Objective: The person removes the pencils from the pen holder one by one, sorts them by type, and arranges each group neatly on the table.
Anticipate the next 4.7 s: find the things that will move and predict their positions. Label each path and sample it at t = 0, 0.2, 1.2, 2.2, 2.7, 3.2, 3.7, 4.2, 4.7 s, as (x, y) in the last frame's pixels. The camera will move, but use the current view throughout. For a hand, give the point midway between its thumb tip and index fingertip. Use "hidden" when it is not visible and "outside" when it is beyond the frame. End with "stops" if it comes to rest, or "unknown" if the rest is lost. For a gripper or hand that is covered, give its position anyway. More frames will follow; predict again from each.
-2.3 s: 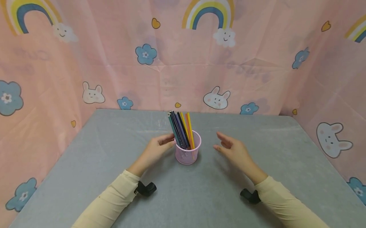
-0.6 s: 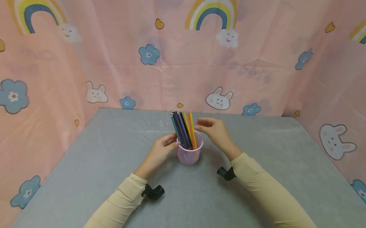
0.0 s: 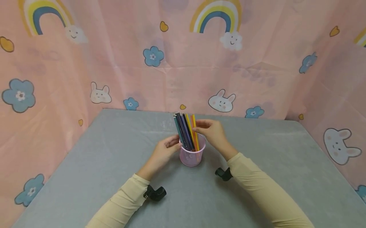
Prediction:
yellow pencil with blue cap: (196, 136) (196, 135) (201, 124) (220, 121) (220, 131) (218, 138) (217, 144) (216, 150) (214, 154)
right hand: (199, 125) (198, 125) (206, 111) (225, 107) (223, 117) (222, 123) (220, 129) (219, 135) (217, 139)

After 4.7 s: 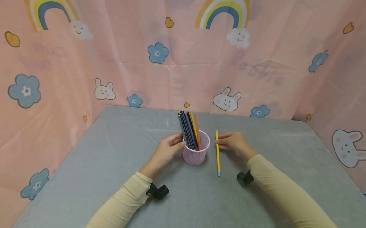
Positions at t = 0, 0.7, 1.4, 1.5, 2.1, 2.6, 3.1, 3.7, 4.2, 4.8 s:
orange pencil with yellow cap: (198, 134) (198, 134) (198, 134) (198, 134) (198, 134) (198, 134) (198, 134) (200, 134) (206, 123) (218, 118)
right hand: (221, 139) (219, 142) (220, 142) (221, 139) (215, 123) (207, 120) (201, 119) (202, 117) (212, 102) (225, 96)

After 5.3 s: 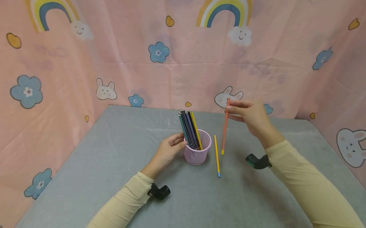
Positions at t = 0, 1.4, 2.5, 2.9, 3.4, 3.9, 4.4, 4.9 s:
orange pencil with yellow cap: (225, 127) (228, 148) (226, 155) stops
right hand: (230, 105) (230, 128) (228, 137) (228, 139) (229, 139) (227, 122) (215, 119) (204, 119)

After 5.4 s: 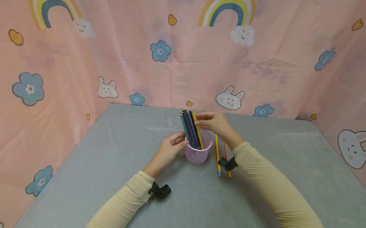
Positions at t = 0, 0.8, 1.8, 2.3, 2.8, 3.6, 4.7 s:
yellow pencil with blue cap: (198, 131) (202, 127) (224, 115) (233, 123) (234, 135) (236, 149) (236, 156)
right hand: (200, 119) (205, 112) (230, 99) (237, 107) (238, 118) (238, 132) (237, 142)

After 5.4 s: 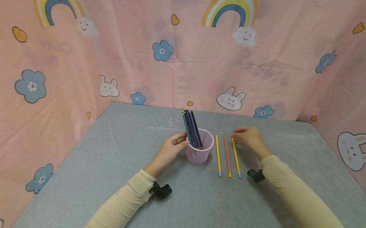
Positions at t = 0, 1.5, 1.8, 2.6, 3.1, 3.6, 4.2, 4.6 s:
black pencil: (197, 131) (197, 131) (197, 131) (202, 126) (207, 120) (222, 118) (240, 130) (245, 137)
right hand: (236, 133) (200, 119) (198, 120) (205, 115) (212, 109) (228, 107) (244, 117) (248, 122)

